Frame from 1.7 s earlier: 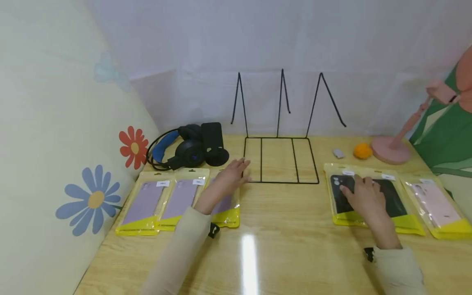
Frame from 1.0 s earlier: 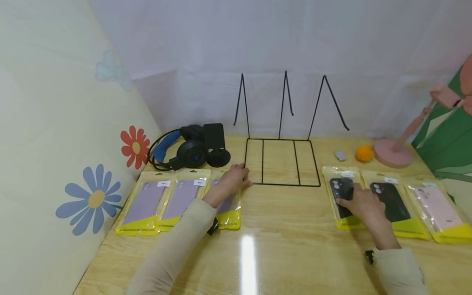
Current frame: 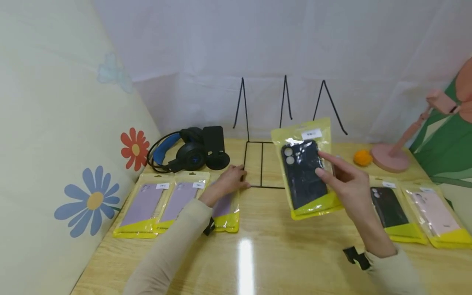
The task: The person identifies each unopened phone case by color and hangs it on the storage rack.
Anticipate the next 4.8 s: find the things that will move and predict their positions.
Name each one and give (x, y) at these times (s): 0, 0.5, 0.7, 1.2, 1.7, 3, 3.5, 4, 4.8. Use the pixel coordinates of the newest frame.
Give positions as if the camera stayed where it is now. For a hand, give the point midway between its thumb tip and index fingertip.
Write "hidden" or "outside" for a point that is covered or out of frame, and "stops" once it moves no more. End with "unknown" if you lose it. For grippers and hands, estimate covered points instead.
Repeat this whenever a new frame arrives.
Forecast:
black phone case in yellow packet: (305, 170) (293, 159) (290, 154) (287, 122) (288, 113) (284, 107) stops
black phone case in yellow packet: (391, 208) (391, 208) (391, 208) (391, 208) (391, 208) (387, 209) (383, 211) (382, 209) (300, 173)
right hand: (303, 161) (289, 151) (286, 146) (280, 115) (281, 112) (366, 205) (366, 202) (362, 197) (294, 170)

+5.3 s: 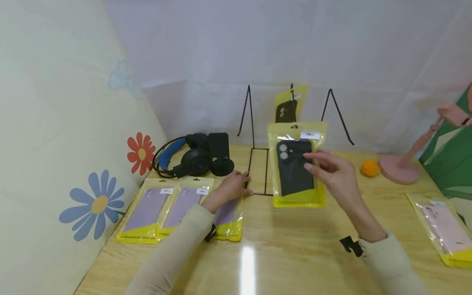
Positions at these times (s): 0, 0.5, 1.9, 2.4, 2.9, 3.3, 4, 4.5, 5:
black phone case in yellow packet: (297, 166) (292, 140) (290, 129) stops
pink phone case in yellow packet: (445, 229) (445, 229) (440, 228) (442, 228) (445, 228) (434, 212) (400, 185) (357, 185) (343, 166)
right hand: (289, 160) (282, 136) (409, 203) unknown

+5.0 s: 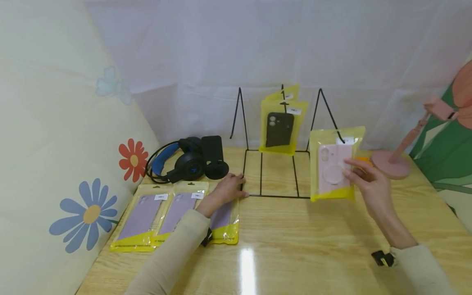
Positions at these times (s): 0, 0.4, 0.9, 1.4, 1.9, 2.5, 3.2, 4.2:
pink phone case in yellow packet: (335, 165) (324, 138) (322, 130) stops
right hand: (328, 165) (316, 139) (317, 137) (306, 174) (298, 188) stops

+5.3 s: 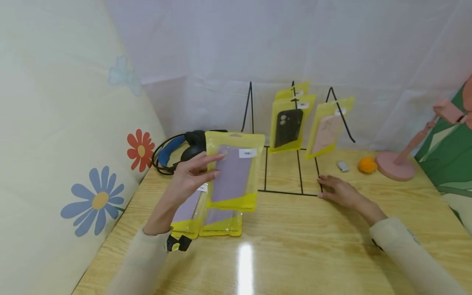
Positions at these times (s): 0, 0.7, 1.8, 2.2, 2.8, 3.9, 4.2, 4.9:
purple phone case in yellow packet: (233, 172) (248, 150) (252, 123) stops
purple phone case in yellow packet: (187, 208) (187, 208) (187, 208) (187, 208) (186, 210) (221, 178) (237, 173) (246, 148)
left hand: (206, 165) (221, 143) (208, 126) (187, 175) (173, 198) (194, 176) (212, 170) (222, 147)

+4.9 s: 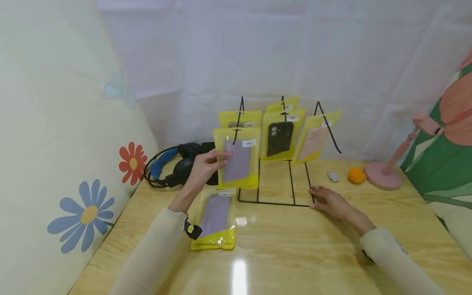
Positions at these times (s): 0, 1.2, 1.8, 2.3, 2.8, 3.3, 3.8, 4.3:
purple phone case in yellow packet: (237, 158) (242, 146) stops
purple phone case in yellow packet: (215, 217) (217, 219) (216, 221) (215, 223) (214, 224) (210, 224) (219, 202) (230, 178)
left hand: (215, 157) (201, 207) (200, 217) (199, 214) (191, 210) (191, 208) (195, 196) (203, 176)

